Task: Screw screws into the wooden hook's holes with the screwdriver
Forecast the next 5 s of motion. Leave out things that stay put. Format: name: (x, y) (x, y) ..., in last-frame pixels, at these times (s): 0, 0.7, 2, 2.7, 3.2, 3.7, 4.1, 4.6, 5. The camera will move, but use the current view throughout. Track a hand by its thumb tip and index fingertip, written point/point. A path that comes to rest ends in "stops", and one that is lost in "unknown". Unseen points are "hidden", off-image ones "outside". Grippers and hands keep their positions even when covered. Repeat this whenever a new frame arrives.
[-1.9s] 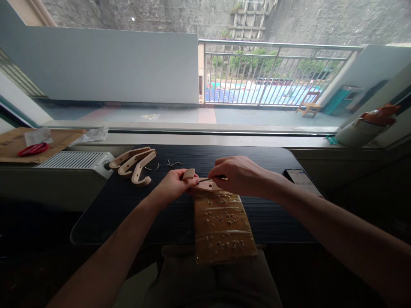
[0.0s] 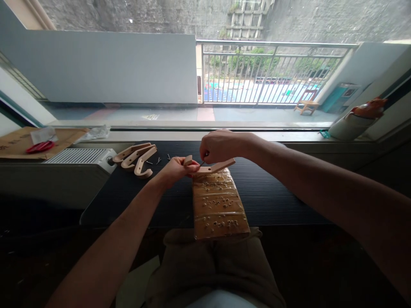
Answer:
wooden hook: (205, 170) (207, 167) (206, 171) (204, 171) (201, 174) (202, 172) (204, 161) (206, 167) (206, 167)
black-handled screwdriver: (205, 158) (201, 154) (201, 159) (199, 160) (198, 162) (217, 149) (230, 140) (227, 146) (227, 145)
left hand: (201, 168)/(200, 168) (201, 165)/(201, 165) (199, 169)/(198, 169) (197, 169)/(198, 169) (195, 174)/(196, 173) (195, 173)/(194, 174) (199, 160)/(198, 162) (200, 165)/(199, 167) (199, 165)/(198, 167)
right hand: (208, 161)/(211, 163) (205, 156)/(210, 157) (204, 159)/(209, 161) (204, 158)/(209, 160) (205, 160)/(209, 162) (217, 154)/(212, 154) (224, 146)/(221, 149) (224, 150)/(222, 155) (223, 149)/(221, 155)

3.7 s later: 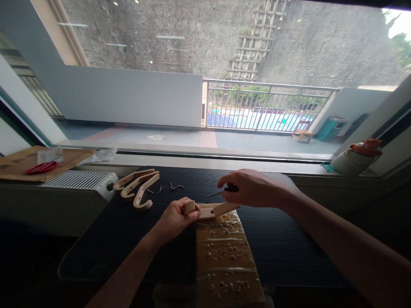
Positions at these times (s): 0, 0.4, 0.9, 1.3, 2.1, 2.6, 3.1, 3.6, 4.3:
wooden hook: (208, 211) (211, 199) (212, 205) (212, 205) (212, 208) (212, 208) (210, 207) stops
black-handled screwdriver: (226, 189) (238, 177) (234, 182) (234, 181) (225, 203) (226, 204) (222, 203) (218, 196) (216, 198)
taped cardboard box: (226, 258) (225, 253) (226, 250) (224, 247) (226, 259) stops
left hand: (200, 213)/(199, 214) (206, 199)/(204, 199) (206, 203)/(205, 205) (205, 202)/(204, 204) (206, 206)/(205, 207) (207, 208)/(206, 209) (209, 202)/(207, 202) (207, 200)/(206, 199) (205, 202)/(204, 203)
right hand: (226, 196)/(220, 193) (232, 185)/(227, 185) (232, 187)/(228, 191) (231, 186)/(228, 191) (226, 206)/(218, 198) (224, 203)/(220, 208) (223, 204)/(220, 209) (222, 198)/(220, 204) (223, 198)/(226, 205)

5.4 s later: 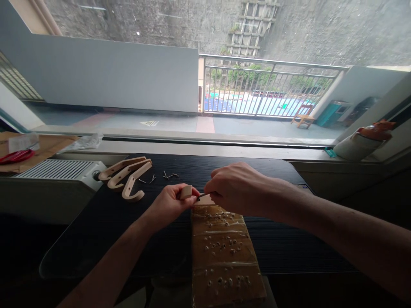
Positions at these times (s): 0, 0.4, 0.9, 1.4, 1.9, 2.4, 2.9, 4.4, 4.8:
black-handled screwdriver: (209, 193) (207, 194) (207, 195) (210, 192) (206, 192) (200, 194) stops
left hand: (198, 198)/(200, 197) (198, 201)/(200, 200) (200, 204)/(198, 203) (199, 202)/(197, 205) (200, 202)/(197, 205) (200, 202)/(197, 206) (200, 203)/(194, 206) (200, 204)/(195, 205) (201, 204)/(197, 204)
right hand: (217, 192)/(223, 202) (218, 193)/(221, 202) (217, 195)/(222, 203) (217, 191)/(222, 199) (217, 190)/(219, 197) (212, 192)/(215, 197) (208, 190)/(210, 195) (209, 190)/(209, 199) (206, 188)/(209, 191)

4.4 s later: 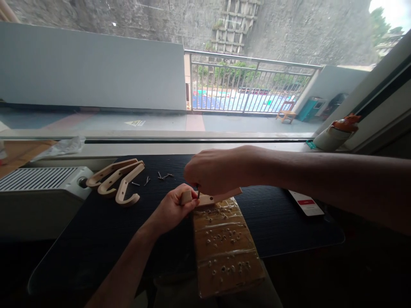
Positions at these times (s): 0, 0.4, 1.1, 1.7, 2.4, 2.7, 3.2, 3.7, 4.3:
wooden hook: (207, 199) (208, 198) (207, 198) (208, 196) (208, 198) (207, 198) (208, 198) (207, 200) (188, 197)
right hand: (209, 186)/(210, 194) (206, 185)/(208, 187) (203, 185)/(205, 188) (201, 189)/(209, 184) (209, 188)/(208, 185) (209, 187)/(209, 190) (208, 195)/(204, 181) (201, 193)/(206, 187) (202, 189)/(198, 192)

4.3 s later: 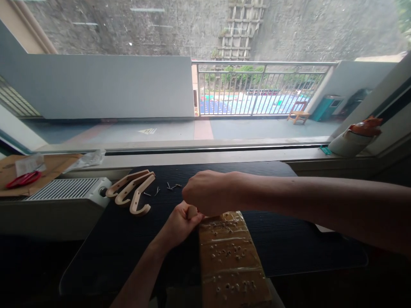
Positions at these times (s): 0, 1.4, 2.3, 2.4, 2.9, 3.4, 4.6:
wooden hook: (194, 211) (213, 211) (211, 221) (210, 224) (210, 224) (210, 223) (201, 223)
black-handled screwdriver: hidden (204, 197) (202, 210) (208, 213) (207, 213) (205, 214) hidden
left hand: (205, 214)/(199, 221) (207, 212)/(204, 213) (205, 221)/(206, 222) (206, 222)/(206, 225) stops
right hand: (206, 207)/(203, 209) (208, 200)/(213, 200) (209, 216)/(210, 211) (213, 218)/(211, 211) (207, 221)/(205, 215) (211, 217)/(214, 216) (209, 217)/(213, 216)

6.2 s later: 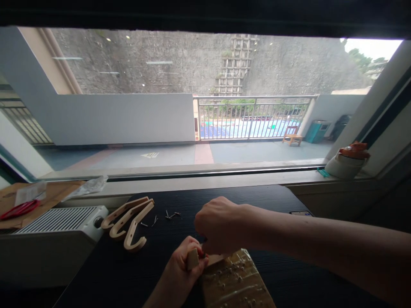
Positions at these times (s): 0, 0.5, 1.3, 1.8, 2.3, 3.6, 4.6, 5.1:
wooden hook: (212, 259) (208, 259) (213, 257) (215, 255) (213, 254) (212, 258) (215, 255) (204, 261)
left hand: (208, 255)/(208, 261) (207, 257)/(206, 262) (208, 257)/(207, 261) (207, 257)/(206, 263) (206, 258)/(205, 262) (208, 259)/(206, 264) (207, 259)/(207, 261) (207, 265)/(202, 271)
right hand: (212, 245)/(213, 241) (207, 250)/(207, 244) (217, 245)/(213, 245) (212, 243)/(214, 241) (204, 239)/(209, 237) (218, 244)/(216, 248) (212, 250)/(216, 245) unknown

